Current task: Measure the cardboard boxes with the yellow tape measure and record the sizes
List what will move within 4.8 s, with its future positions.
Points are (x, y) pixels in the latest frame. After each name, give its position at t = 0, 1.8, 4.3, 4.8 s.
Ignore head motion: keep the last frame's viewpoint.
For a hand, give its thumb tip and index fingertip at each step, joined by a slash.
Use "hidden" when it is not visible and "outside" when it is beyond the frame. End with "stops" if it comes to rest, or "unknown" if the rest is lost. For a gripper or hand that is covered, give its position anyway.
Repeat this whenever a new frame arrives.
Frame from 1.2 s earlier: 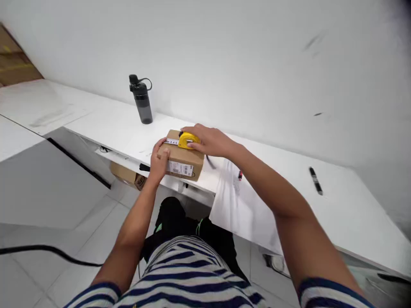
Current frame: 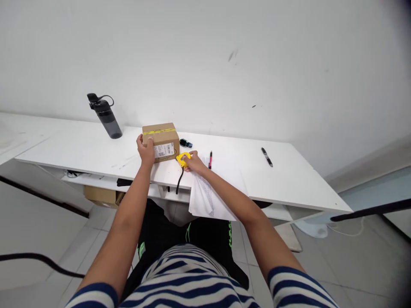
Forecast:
yellow tape measure: (184, 159) (177, 172) stops
small cardboard box with yellow tape and white label: (161, 142) (161, 138) (162, 144) (147, 155)
red pen: (210, 160) (219, 147) (212, 160) (203, 156)
left hand: (150, 138)/(142, 135) (136, 136)/(147, 134) (133, 140)/(144, 147) (112, 159)/(127, 157)
right hand: (181, 158)/(187, 155) (210, 153)/(213, 160) (221, 160)/(213, 157) (172, 176)/(180, 170)

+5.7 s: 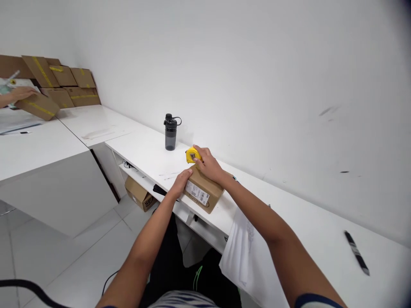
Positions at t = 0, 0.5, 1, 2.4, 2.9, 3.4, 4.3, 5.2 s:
yellow tape measure: (193, 155) (199, 160) (212, 169) (217, 154) (204, 156) (234, 185) (220, 143) (201, 163)
small cardboard box with yellow tape and white label: (204, 188) (207, 186) (206, 187) (207, 179) (208, 185) (211, 180) (206, 178) (212, 189)
left hand: (191, 169)/(196, 170) (191, 170)/(193, 162) (192, 170)/(196, 164) (203, 172)/(186, 160) (201, 168)/(192, 157) (201, 168)/(204, 159) (188, 172)/(187, 162) (206, 177)/(195, 160)
right hand: (196, 159)/(193, 147) (201, 163)/(199, 151) (214, 176)/(210, 163) (220, 156)/(220, 145) (207, 159)/(204, 148) (235, 193)/(231, 179) (223, 148)/(228, 133) (208, 168)/(199, 155)

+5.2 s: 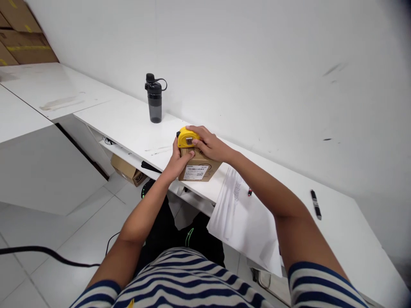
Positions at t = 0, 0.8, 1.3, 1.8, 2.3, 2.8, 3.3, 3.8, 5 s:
yellow tape measure: (187, 138) (242, 148) (210, 140) (263, 140) (257, 167) (242, 168) stops
small cardboard box with yellow tape and white label: (198, 163) (200, 157) (199, 159) (201, 139) stops
red pen: (250, 192) (250, 192) (250, 192) (250, 192) (250, 192) (258, 185) (272, 181) stops
left hand: (193, 152)/(180, 134) (187, 151)/(189, 140) (188, 149)/(186, 134) (190, 133)/(173, 119) (267, 157)/(260, 161) (252, 162)/(244, 165) (252, 158)/(244, 162) stops
right hand: (194, 141)/(185, 127) (250, 153)/(245, 139) (218, 143)/(210, 128) (256, 152)/(278, 127) (277, 186)/(267, 174) (265, 169)/(257, 166) (261, 166)/(256, 176) (253, 170)/(252, 179) (255, 170)/(254, 178)

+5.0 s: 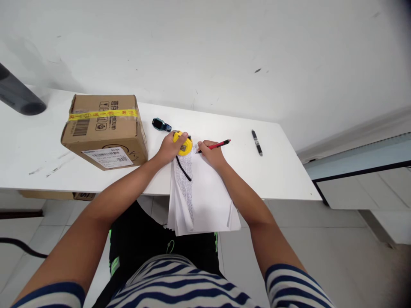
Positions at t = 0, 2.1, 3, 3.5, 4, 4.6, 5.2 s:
yellow tape measure: (183, 144) (69, 100) (142, 121) (105, 123) (70, 90) (107, 118) (134, 96)
small cardboard box with yellow tape and white label: (105, 131) (111, 151) (121, 149) (123, 151) (123, 150) (123, 149) (118, 139)
red pen: (215, 145) (179, 158) stops
left hand: (188, 132)/(183, 138) (81, 139)/(51, 125) (84, 143)/(74, 125) (84, 143)/(73, 124) unknown
right hand: (198, 142)/(200, 152) (83, 123)/(70, 98) (146, 137)/(143, 122) (103, 135)/(110, 119) (52, 93)/(78, 87) (110, 132)/(113, 113) (132, 106)/(136, 90)

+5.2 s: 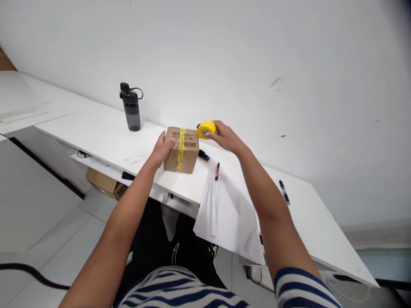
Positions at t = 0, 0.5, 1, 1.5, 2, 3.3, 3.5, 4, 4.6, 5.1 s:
yellow tape measure: (207, 130) (174, 130) (205, 141) (214, 141) (175, 127) (178, 151) (203, 160) (209, 161) (194, 148) (226, 194)
small cardboard box with yellow tape and white label: (181, 151) (184, 158) (185, 156) (183, 153) (180, 156) (180, 175) (180, 171) (178, 171) (175, 168) (183, 152)
left hand: (176, 139)/(165, 131) (179, 142)/(172, 131) (177, 142)/(174, 133) (176, 139)/(174, 131) (166, 147)/(167, 142) (163, 159)/(162, 149) (163, 159)/(162, 149) (163, 156)/(163, 147) (162, 152)/(163, 146) (232, 197)/(224, 178)
right hand: (206, 134)/(207, 128) (173, 133)/(175, 127) (206, 147)/(206, 140) (214, 147)/(214, 139) (177, 131)/(178, 123) (179, 156)/(179, 151) (204, 167)/(204, 161) (209, 167)/(208, 156) (194, 158)/(199, 144) (246, 203)/(226, 190)

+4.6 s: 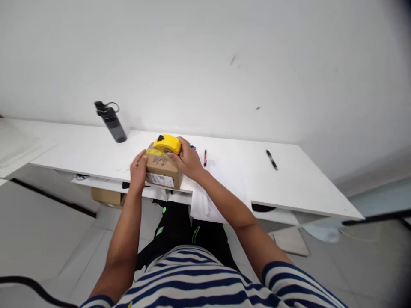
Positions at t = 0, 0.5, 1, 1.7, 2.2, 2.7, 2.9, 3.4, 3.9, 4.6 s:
yellow tape measure: (168, 145) (204, 177) (205, 172) (204, 169) (205, 170) (205, 171) (205, 171) (205, 170) (205, 170) (201, 172)
small cardboard box with yellow tape and white label: (164, 167) (168, 151) stops
red pen: (205, 158) (205, 158) (205, 158) (229, 155) (226, 156) (226, 156) (227, 156) (227, 155) (227, 156) (206, 159)
left hand: (146, 156)/(146, 150) (206, 178)/(203, 164) (211, 174)/(209, 171) (209, 171)/(207, 169) (210, 173)/(208, 170) (210, 172)/(207, 170) (210, 172)/(207, 170) (210, 171)/(207, 170) (210, 171)/(207, 169) (206, 175)/(204, 168)
right hand: (169, 153)/(173, 141) (219, 180)/(206, 174) (214, 153)/(211, 152) (218, 150)/(217, 159) (214, 155)/(219, 162) (215, 154)/(218, 161) (216, 154)/(220, 161) (216, 154)/(220, 161) (216, 155)/(222, 161) (209, 155)/(205, 150)

